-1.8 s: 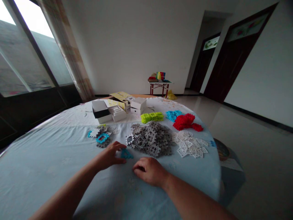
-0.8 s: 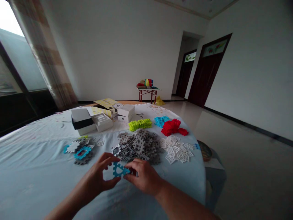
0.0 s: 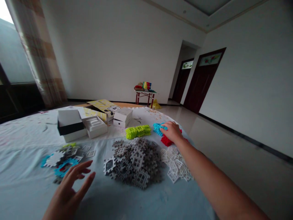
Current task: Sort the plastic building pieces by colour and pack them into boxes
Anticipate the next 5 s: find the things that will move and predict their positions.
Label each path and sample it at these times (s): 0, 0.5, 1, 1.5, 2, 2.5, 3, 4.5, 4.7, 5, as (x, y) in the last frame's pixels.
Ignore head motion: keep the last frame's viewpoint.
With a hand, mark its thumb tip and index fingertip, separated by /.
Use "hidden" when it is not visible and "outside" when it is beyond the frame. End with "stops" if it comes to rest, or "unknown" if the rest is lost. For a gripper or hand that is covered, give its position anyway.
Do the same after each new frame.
blue square frame piece: (67, 168) (67, 168) (67, 168) (67, 168) (67, 168) (62, 184) outside stops
dark grey square piece: (66, 178) (66, 178) (66, 178) (66, 178) (66, 178) (64, 191) hidden hidden hidden outside
left hand: (94, 176)/(92, 164) (93, 175)/(93, 166) (94, 175)/(94, 166) (92, 173)/(94, 167) (76, 150)/(76, 147) (77, 162)/(78, 155) (92, 155)/(93, 146) unknown
right hand: (161, 129)/(161, 127) (160, 128)/(160, 129) (162, 128)/(160, 130) (153, 126)/(152, 125) (110, 205)/(101, 206) (106, 212)/(99, 212) (101, 218)/(99, 217) outside outside outside

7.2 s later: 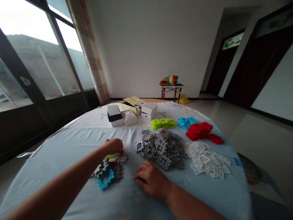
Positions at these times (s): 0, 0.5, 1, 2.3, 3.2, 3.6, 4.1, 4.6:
white square lattice piece: (123, 152) (127, 141) (186, 143) hidden hidden hidden hidden hidden
white square lattice piece: (122, 159) (122, 159) hidden (125, 155) (196, 146) hidden hidden hidden
light grey solid toothed piece: hidden hidden hidden hidden hidden (125, 158) (123, 160) (127, 145)
left hand: (124, 152)/(121, 150) (131, 141)/(125, 142) (184, 140)/(180, 143) (128, 159)/(128, 154) (193, 150)/(188, 152) (152, 134)/(150, 133) (122, 165)/(126, 158) (127, 143)/(126, 146)

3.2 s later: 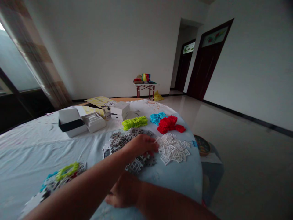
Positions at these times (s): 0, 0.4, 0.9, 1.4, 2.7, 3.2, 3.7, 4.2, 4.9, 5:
light grey solid toothed piece: hidden (83, 178) (83, 181) (85, 160) (131, 142) stops
white square lattice piece: hidden hidden hidden (61, 188) (62, 187) (92, 165) (159, 144) hidden hidden hidden
white square lattice piece: hidden hidden hidden hidden (81, 166) (81, 166) (81, 166) (81, 166) (82, 166) (88, 165)
left hand: (159, 147)/(156, 149) (118, 139)/(117, 138) (81, 187)/(87, 176) (84, 158)/(84, 162) (69, 185)/(74, 178) (91, 163)/(87, 165) (158, 144)/(156, 141) (95, 147)/(95, 146) (83, 168)/(82, 164) unknown
right hand: (102, 200)/(103, 195) (102, 201)/(99, 199) (101, 201)/(99, 200) (101, 201)/(98, 200) (100, 202)/(98, 202) (102, 200)/(100, 197) (103, 197)/(99, 192) (102, 201)/(100, 201) stops

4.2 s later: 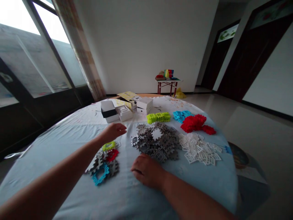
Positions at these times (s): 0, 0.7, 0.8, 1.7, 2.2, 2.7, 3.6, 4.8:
lime green frame piece: (109, 146) (109, 146) (109, 146) (109, 146) (108, 146) (108, 145) (111, 136) (153, 115)
white square lattice piece: (117, 145) (118, 144) (122, 144) (182, 143) hidden hidden hidden hidden
left hand: (128, 132)/(127, 131) (119, 146)/(118, 143) unknown

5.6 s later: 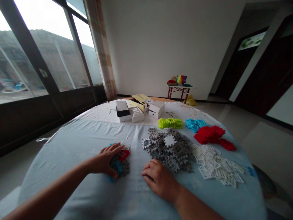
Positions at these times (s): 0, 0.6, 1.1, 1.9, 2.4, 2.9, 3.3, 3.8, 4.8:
blue square frame piece: (116, 169) (124, 155) (125, 152) (170, 125) (193, 120) hidden hidden hidden hidden
small blue piece: (120, 144) (120, 144) (120, 144) (120, 144) (120, 144) (120, 144) (120, 144) (120, 138) (127, 139)
red toothed piece: (124, 155) (130, 145) stops
left hand: (116, 177)/(124, 146) (120, 135)/(120, 133) (130, 158)/(125, 157) (171, 124)/(166, 126) (189, 115)/(186, 116) (170, 117)/(168, 120) (124, 131)/(122, 132) (118, 136)/(116, 136) (127, 144)/(128, 135)

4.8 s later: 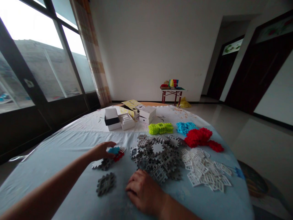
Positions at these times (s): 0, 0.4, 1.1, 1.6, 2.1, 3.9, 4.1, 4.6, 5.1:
small blue piece: (114, 150) (128, 132) (184, 124) hidden hidden hidden hidden hidden hidden
left hand: (115, 155)/(117, 145) (131, 129)/(131, 130) (185, 121)/(179, 113) (127, 129)/(126, 129) (116, 152)/(117, 149) (166, 134)/(166, 132) (137, 132)/(138, 131) (117, 148)/(118, 146) (117, 149)/(114, 147)

